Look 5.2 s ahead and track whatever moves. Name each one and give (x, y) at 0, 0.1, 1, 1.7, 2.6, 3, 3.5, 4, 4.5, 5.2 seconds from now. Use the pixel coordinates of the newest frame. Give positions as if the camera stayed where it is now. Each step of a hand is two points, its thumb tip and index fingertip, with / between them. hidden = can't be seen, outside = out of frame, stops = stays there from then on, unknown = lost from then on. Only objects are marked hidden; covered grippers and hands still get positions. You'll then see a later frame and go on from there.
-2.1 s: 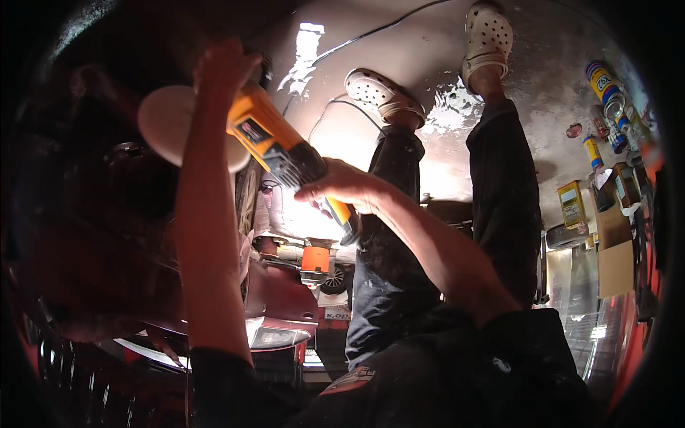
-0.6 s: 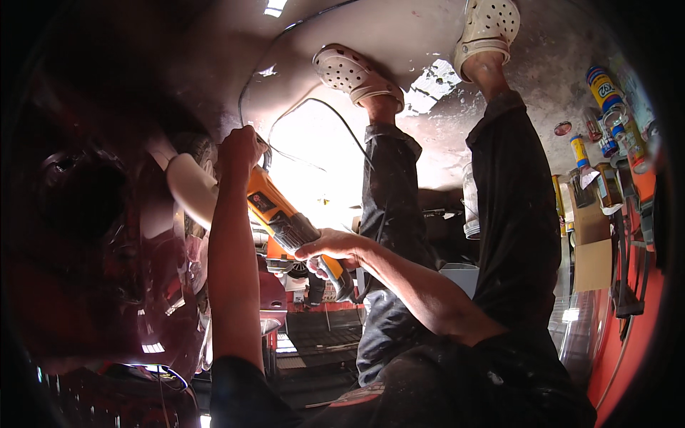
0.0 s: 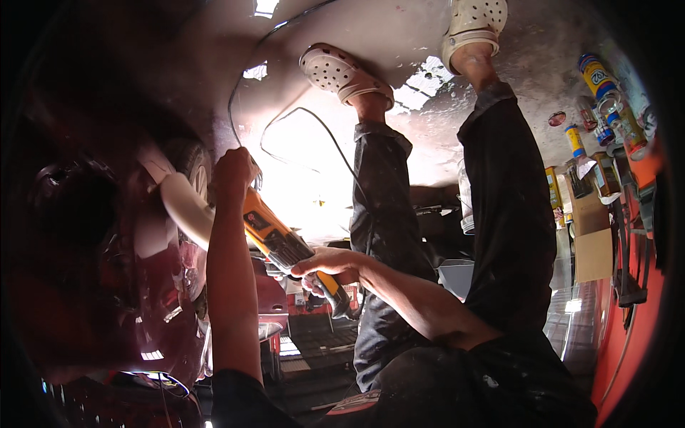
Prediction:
orange electric polisher with wool pad: (258, 217) (256, 208) (252, 228) (239, 231) (283, 248) (266, 289) (271, 254) (285, 255) (305, 375) (339, 373)
left hand: (251, 164)/(242, 162) (248, 153)/(241, 151) (248, 147)/(224, 142) (241, 136)/(213, 129) (271, 149)/(269, 145) (245, 207)/(243, 204) (272, 185)/(248, 181) (271, 181)/(241, 179) outside/(175, 424) outside/(269, 399)
right hand: (293, 273)/(296, 276) (287, 264)/(293, 270) (303, 308)/(302, 288) (292, 325)/(290, 300) (313, 331)/(310, 311) (303, 357)/(299, 346) (303, 335)/(297, 311) (335, 337)/(332, 310) (416, 346)/(451, 241) (455, 350)/(462, 288)

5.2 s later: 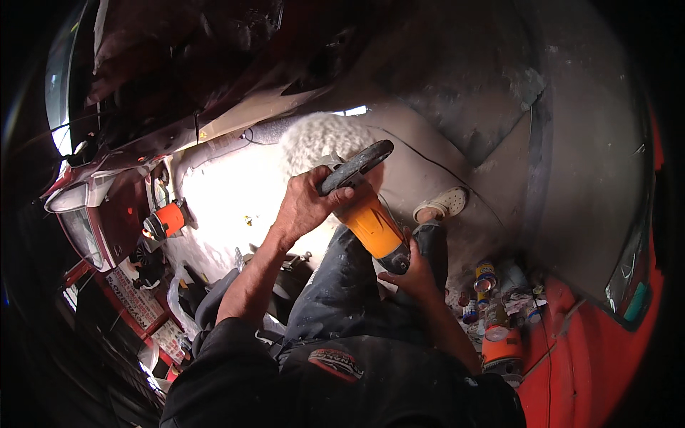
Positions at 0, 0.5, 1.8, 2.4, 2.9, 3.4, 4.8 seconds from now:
orange electric polisher with wool pad: (363, 214) (308, 221) (270, 305) (260, 278) (265, 271) (285, 301) (291, 308)
left hand: (353, 194)/(335, 188) (283, 194)/(273, 195) (249, 319)/(243, 304) (236, 296)/(231, 287) (233, 279)/(234, 270) (257, 311)/(255, 308) (265, 320)/(265, 318)
right hand: (380, 277)/(411, 228) (322, 276)/(357, 238) (280, 316)/(309, 298) (268, 279)/(291, 271) (285, 279)/(307, 282) (262, 315)/(263, 310) (260, 288)/(264, 291)

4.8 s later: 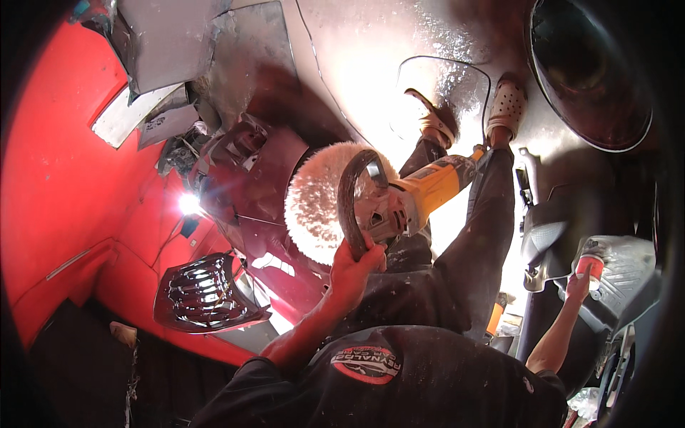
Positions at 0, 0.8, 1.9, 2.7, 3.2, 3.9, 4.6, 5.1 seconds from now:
orange electric polisher with wool pad: (422, 193) (392, 191) (372, 215) (374, 195) (368, 208) (368, 191) (328, 154) (309, 139)
left hand: (379, 249)/(370, 243) (370, 246)/(366, 242) (377, 233)/(373, 225) (381, 230)/(379, 219) (371, 224)/(372, 217) (370, 220)/(370, 221) (329, 185)/(335, 191) (303, 168)/(308, 165)

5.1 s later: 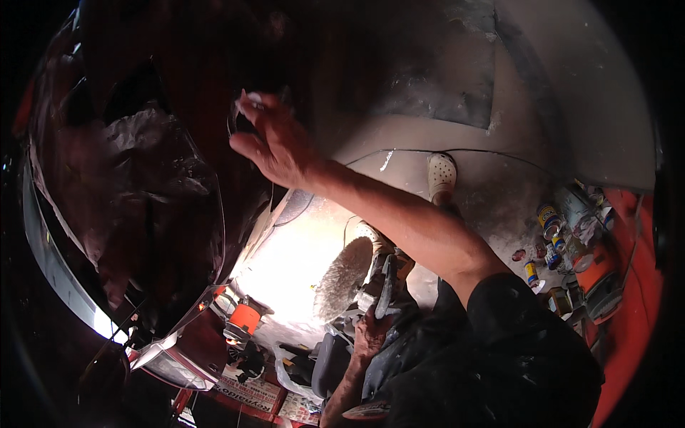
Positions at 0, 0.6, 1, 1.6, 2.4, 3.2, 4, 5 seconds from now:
orange electric polisher with wool pad: (387, 278) (394, 261) (395, 265) (394, 260) (395, 261) (399, 305) (397, 348) outside
left hand: (388, 318)/(378, 303) (398, 314)/(386, 302) (401, 314)/(391, 303) (398, 311)/(388, 302) (394, 314)/(385, 308) (374, 359)/(372, 350) (379, 420)/(373, 418) outside
right hand: (231, 145)/(242, 102) (321, 88)/(321, 72) (310, 112)/(309, 95) (301, 91)/(300, 73) (301, 211)/(293, 202) (366, 262)/(358, 259) (436, 299)/(391, 276) (381, 402)/(340, 402)

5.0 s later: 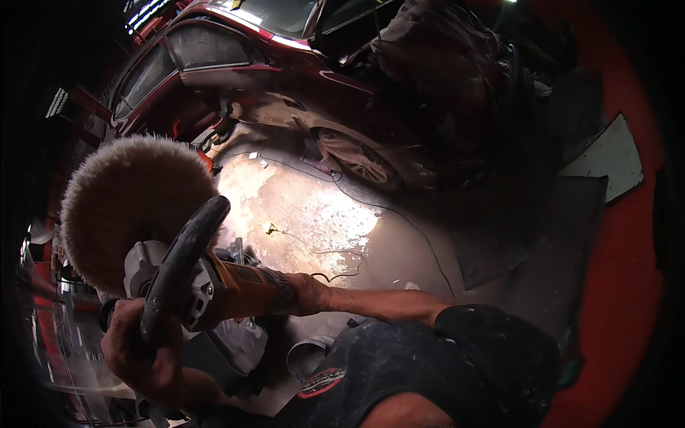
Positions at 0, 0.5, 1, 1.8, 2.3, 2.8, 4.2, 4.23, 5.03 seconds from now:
orange electric polisher with wool pad: (236, 291) (237, 263) (244, 161) (261, 94) (315, 145) hidden (270, 315) (268, 316) (258, 313)
right hand: (277, 311)/(264, 271) (272, 281)/(263, 247) (263, 231)/(266, 223) (241, 231)/(233, 162) (249, 258)/(287, 166) (231, 299)/(269, 242) (297, 327)/(319, 290) (297, 339)/(316, 302) (292, 357)/(308, 322)

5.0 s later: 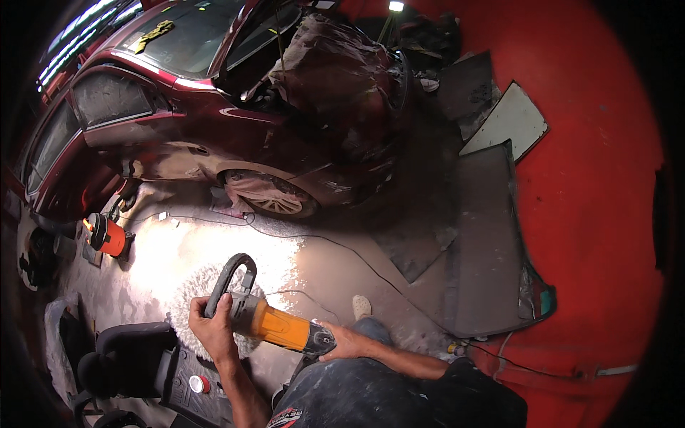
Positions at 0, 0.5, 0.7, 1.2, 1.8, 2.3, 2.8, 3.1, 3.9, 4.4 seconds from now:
orange electric polisher with wool pad: (276, 326) (295, 304) (311, 288) (340, 252) (315, 252) (303, 257) (291, 241) (288, 233) (300, 238) (324, 239)
left hand: (225, 297)/(217, 305) (244, 271)/(237, 281) (262, 251)/(255, 260) (322, 204)/(309, 210) (333, 210)/(323, 205) (331, 229)/(325, 219) (323, 227)/(323, 218) (319, 226)/(322, 218) (322, 245)/(325, 237) (346, 245)/(348, 238)
right hand: (322, 359)/(317, 322) (336, 341)/(330, 299) (347, 324)/(341, 285) (355, 304)/(365, 267) (299, 288)/(324, 289) (274, 293)/(303, 288) (258, 258)/(267, 264) (257, 245)/(261, 250) (282, 244)/(279, 243) (308, 247)/(305, 247)

